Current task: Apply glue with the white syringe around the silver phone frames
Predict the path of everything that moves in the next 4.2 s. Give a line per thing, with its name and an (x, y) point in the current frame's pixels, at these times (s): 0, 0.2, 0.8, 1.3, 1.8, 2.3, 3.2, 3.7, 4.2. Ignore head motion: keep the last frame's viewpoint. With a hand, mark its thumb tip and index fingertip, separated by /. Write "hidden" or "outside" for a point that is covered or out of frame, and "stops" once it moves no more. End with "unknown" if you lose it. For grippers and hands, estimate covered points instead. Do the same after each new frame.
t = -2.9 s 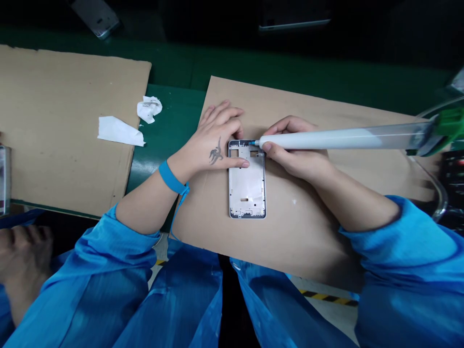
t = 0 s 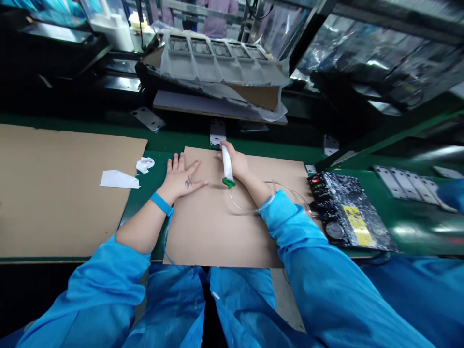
white glue syringe: (227, 163) (243, 158) (254, 146) (267, 150) (272, 163) (249, 200) (265, 185) (261, 186) (259, 186)
silver phone frame: (254, 127) (254, 127) (260, 134) (265, 139) (259, 146) (226, 191) (218, 204) stops
left hand: (207, 181)/(197, 160) (208, 183)/(197, 161) (210, 191)/(198, 161) (213, 198)/(199, 167) (210, 202)/(203, 167) (202, 185)/(209, 190) (220, 200)/(212, 186) (221, 200)/(216, 189) (221, 200)/(217, 188)
right hand: (218, 156)/(220, 144) (238, 147)/(239, 137) (252, 140)/(257, 131) (259, 150)/(280, 139) (259, 162)/(276, 146) (234, 191)/(232, 174) (226, 188)/(229, 181) (222, 189)/(226, 184) (221, 189)/(226, 184)

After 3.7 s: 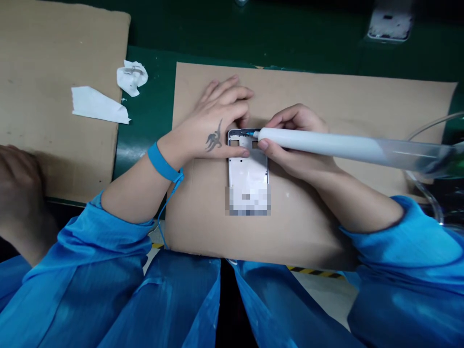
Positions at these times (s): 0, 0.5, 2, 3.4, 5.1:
white glue syringe: (348, 148) (344, 148) (345, 142) (348, 138) hidden
left hand: (249, 157)/(244, 136) (249, 157)/(245, 135) (246, 152)/(244, 136) (250, 153)/(250, 136) (232, 99)/(230, 77)

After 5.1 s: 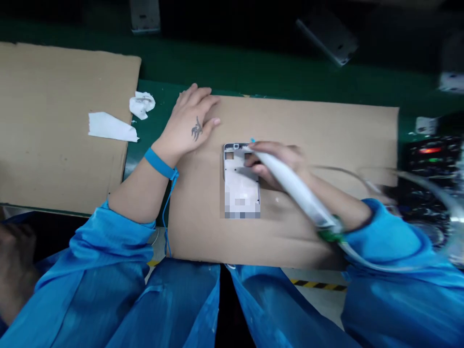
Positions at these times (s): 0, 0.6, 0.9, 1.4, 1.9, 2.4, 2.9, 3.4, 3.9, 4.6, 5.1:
white glue syringe: hidden (321, 73) (361, 65) (355, 123) (316, 172) (325, 147) (318, 148) (319, 147) (319, 144) stops
silver phone frame: (328, 36) (328, 36) (335, 38) (326, 85) (243, 171) (241, 178) stops
left hand: (222, 120)/(220, 104) (211, 122)/(213, 103) (213, 127)/(215, 107) (227, 143)/(215, 103) (233, 157)/(233, 132) (240, 167)/(232, 144) (246, 170)/(238, 146) (243, 169)/(238, 145) stops

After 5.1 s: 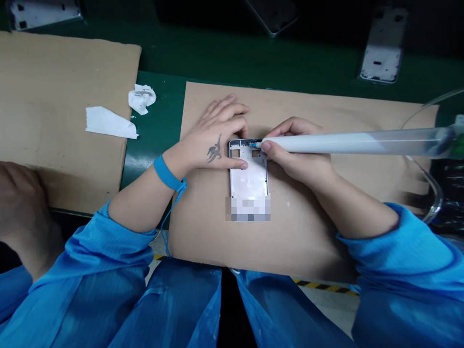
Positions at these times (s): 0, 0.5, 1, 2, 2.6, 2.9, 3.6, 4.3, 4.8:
white glue syringe: (349, 143) (350, 143) (352, 142) (348, 143) (372, 143) (334, 176) (328, 61) (397, 57) (335, 174)
silver phone frame: (248, 180) (248, 180) (248, 179) (249, 179) (249, 176) (249, 160) hidden hidden hidden
silver phone frame: (274, 14) (274, 14) (274, 14) (274, 14) (274, 14) (274, 14) (274, 14) outside (384, 178)
left hand: (251, 173)/(245, 144) (252, 175)/(247, 144) (252, 175)/(247, 144) (252, 174)/(246, 144) (255, 165)/(246, 135) (228, 110)/(224, 96) (213, 116)/(218, 85) (235, 138)/(230, 94) (235, 138)/(231, 91)
right hand: (253, 144)/(269, 142) (252, 145)/(269, 142) (254, 140)/(269, 140) (252, 141)/(268, 139) (280, 130)/(284, 135) (281, 151)/(278, 126) (315, 44)/(334, 19) (376, 59)/(447, 23) (304, 165)/(373, 131)

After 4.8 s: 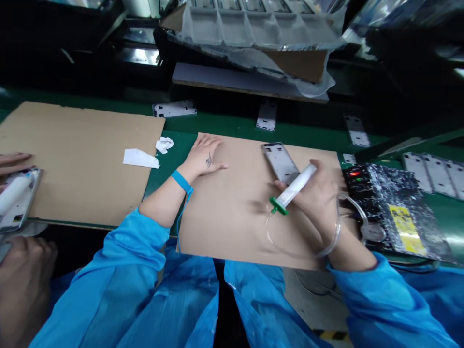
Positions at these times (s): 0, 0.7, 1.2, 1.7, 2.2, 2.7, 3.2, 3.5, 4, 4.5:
white glue syringe: (295, 188) (293, 160) (288, 165) (288, 166) (287, 165) stops
silver phone frame: (281, 164) (236, 189) (239, 189) stops
left hand: (227, 167)/(222, 141) (236, 184)/(230, 165) (242, 185)/(232, 169) stops
right hand: (275, 183)/(306, 160) (266, 156)/(252, 157) (240, 167)/(246, 166) (238, 168)/(246, 165) (238, 169)/(247, 166) stops

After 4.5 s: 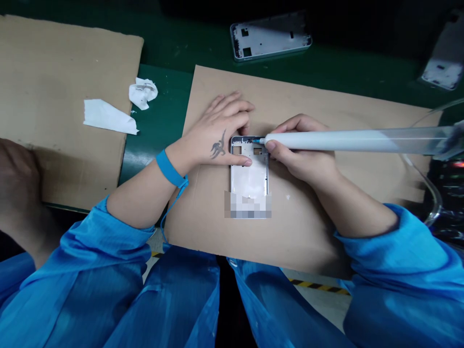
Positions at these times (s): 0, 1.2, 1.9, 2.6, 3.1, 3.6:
white glue syringe: (355, 141) (333, 149) (379, 154) (272, 84) (352, 85) (335, 74)
silver phone frame: (249, 177) (247, 179) (246, 175) (221, 48) outside outside
silver phone frame: (271, 36) (271, 36) (271, 36) (271, 36) (331, 54) (323, 50)
left hand: (254, 172)/(247, 141) (251, 169)/(240, 141) (235, 119)/(231, 113) (199, 106)/(196, 83) (202, 105)/(197, 81) (205, 110)/(197, 89)
right hand: (256, 145)/(274, 139) (252, 146)/(264, 138) (304, 126)/(301, 119) (257, 61)/(262, 36) (325, 95)/(343, 47) (307, 88)/(328, 40)

